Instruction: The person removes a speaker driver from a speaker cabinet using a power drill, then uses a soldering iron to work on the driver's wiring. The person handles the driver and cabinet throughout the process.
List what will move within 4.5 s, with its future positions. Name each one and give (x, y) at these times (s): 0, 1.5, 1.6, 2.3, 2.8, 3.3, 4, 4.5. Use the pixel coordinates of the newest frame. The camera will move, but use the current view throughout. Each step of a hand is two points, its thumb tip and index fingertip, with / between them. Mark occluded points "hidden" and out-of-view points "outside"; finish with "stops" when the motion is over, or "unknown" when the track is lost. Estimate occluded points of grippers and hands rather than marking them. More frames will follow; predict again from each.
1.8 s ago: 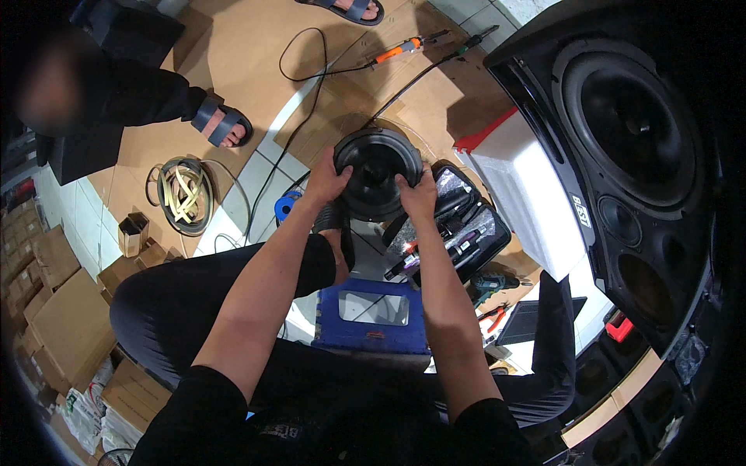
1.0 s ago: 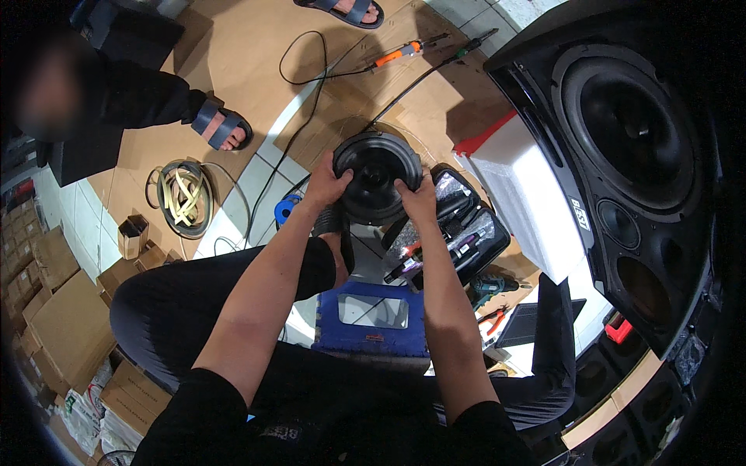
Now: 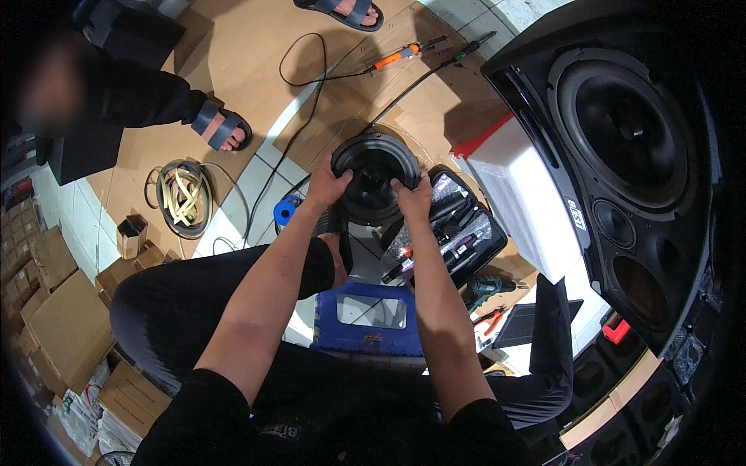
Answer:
left hand: (352, 170)/(340, 154) (326, 142)/(343, 147) (327, 146)/(339, 149) (350, 161)/(345, 146) (357, 172)/(354, 148) (357, 172)/(352, 148) (352, 169)/(340, 154) (352, 168)/(339, 155)
right hand: (391, 180)/(409, 167) (426, 155)/(414, 158) (430, 159)/(416, 161) (401, 179)/(413, 167) stops

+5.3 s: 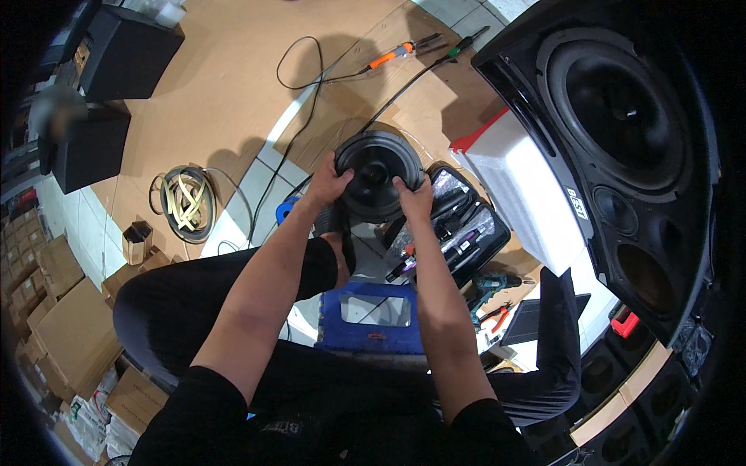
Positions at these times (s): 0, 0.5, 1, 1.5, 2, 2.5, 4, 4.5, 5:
left hand: (353, 169)/(344, 158) (354, 169)/(345, 157) (354, 171)/(344, 160) (354, 171)/(343, 155) (353, 171)/(342, 156) (353, 171)/(343, 157) (355, 192)/(341, 184) (350, 174)/(333, 164) (352, 177)/(338, 161)
right hand: (397, 177)/(413, 173) (396, 179)/(418, 173) (394, 177)/(419, 172) (393, 179)/(415, 171) (394, 179)/(417, 172) (394, 178)/(417, 172) (392, 153)/(407, 140) (399, 171)/(410, 158) (394, 180)/(410, 163)

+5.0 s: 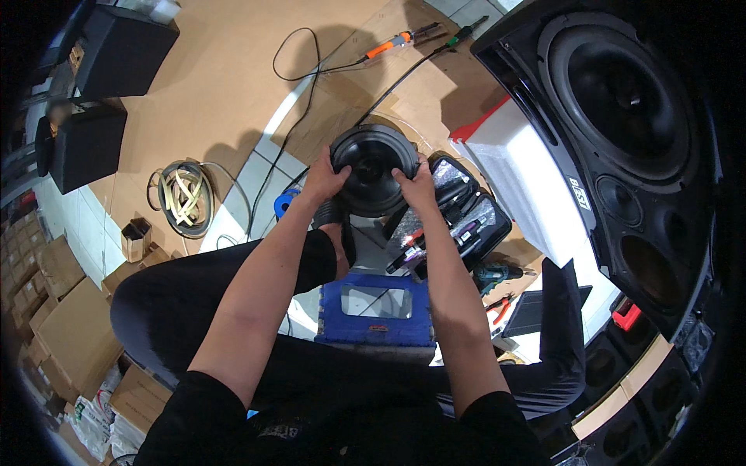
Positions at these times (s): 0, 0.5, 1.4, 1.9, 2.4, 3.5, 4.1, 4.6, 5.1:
round black speaker driver: (373, 170) (377, 170) (374, 170) (376, 168) (371, 165) (371, 182) (581, 353) (629, 399) (637, 370)
left hand: (350, 167)/(336, 151) (351, 165)/(336, 151) (334, 134)/(334, 141) (325, 136)/(332, 149) (318, 137)/(332, 150) (293, 91)/(368, 93) (577, 258)/(579, 276) (570, 336)/(573, 305) (606, 314)/(605, 289)
right hand: (393, 170)/(409, 153) (394, 169)/(412, 156) (416, 155)/(408, 159) (421, 151)/(412, 157) (418, 140)/(409, 150) (429, 275)/(489, 141) (520, 427)/(614, 403) (607, 435)/(629, 372) (620, 410)/(634, 340)

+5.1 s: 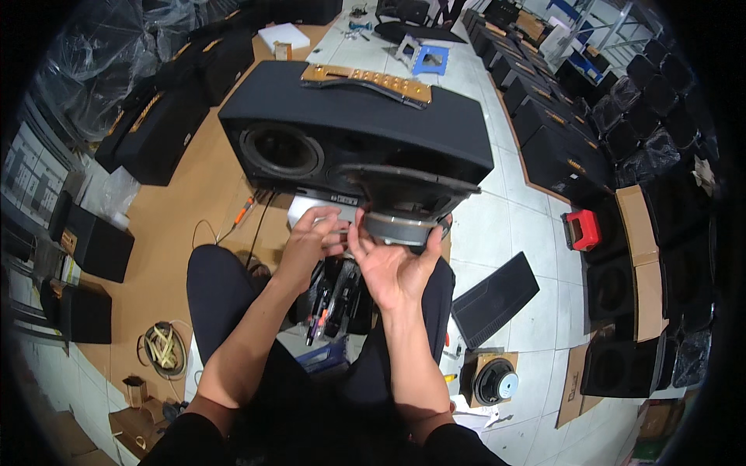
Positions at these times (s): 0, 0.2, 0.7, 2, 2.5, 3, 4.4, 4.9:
round black speaker driver: (406, 203) (399, 195) (385, 193) (370, 193) (344, 201) (317, 301) (351, 302) (347, 301)
left hand: (332, 214)/(339, 210) (341, 215)/(344, 209) (352, 221)/(354, 214) (284, 190)/(318, 183) (257, 195)/(302, 184) (256, 276)/(274, 259) (314, 297)/(311, 252) (314, 314)/(293, 283)
right hand: (444, 230)/(388, 201) (422, 226)/(393, 192) (369, 223)/(393, 194) (334, 232)/(413, 200) (320, 264)/(397, 199) (390, 271)/(386, 245) (383, 300)/(402, 271) (381, 283)/(375, 248)

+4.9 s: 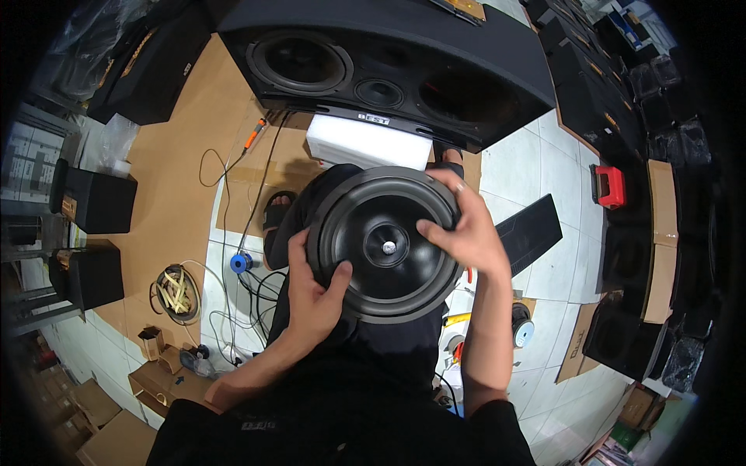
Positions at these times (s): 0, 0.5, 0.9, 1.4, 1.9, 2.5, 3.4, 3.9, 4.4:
round black speaker driver: (386, 245) (387, 231) stops
left hand: (345, 260)/(319, 222) (341, 229)/(330, 178) (341, 225)/(333, 179) (341, 225)/(330, 182) (341, 224)/(330, 181) (342, 224)/(331, 181) (345, 229)/(331, 192) stops
right hand: (425, 225)/(422, 183) (430, 210)/(447, 156) (427, 241)/(453, 202) (424, 239)/(451, 202) (425, 237)/(453, 200) (426, 236)/(453, 200) (424, 235)/(443, 199) stops

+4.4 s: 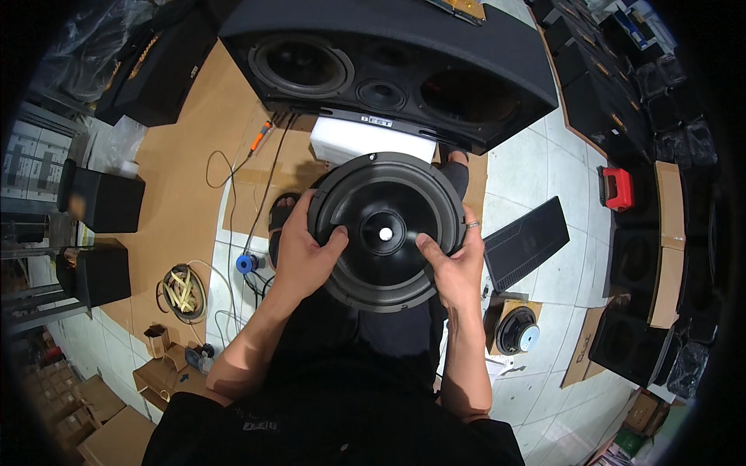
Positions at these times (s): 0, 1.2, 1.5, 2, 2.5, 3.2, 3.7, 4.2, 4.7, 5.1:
round black speaker driver: (386, 232) (386, 223) (387, 224) (383, 230) (408, 278) (439, 299) (372, 257) (300, 254) (250, 237) (238, 193)
left hand: (344, 229)/(330, 192) (350, 199)/(344, 162) (348, 201)/(343, 165) (305, 198)/(317, 190) (384, 256)/(397, 242) (419, 251)/(424, 236) (319, 288)/(312, 240) (205, 260)/(208, 236) (203, 203)/(215, 189) (214, 180)/(220, 176)
right hand: (422, 236)/(444, 203) (413, 244)/(450, 214) (412, 245)/(448, 215) (464, 230)/(446, 219) (461, 240)/(426, 217) (490, 298)/(455, 240) (410, 264)/(432, 219) (344, 222)/(312, 226) (278, 191)/(261, 206) (254, 165)/(242, 178)

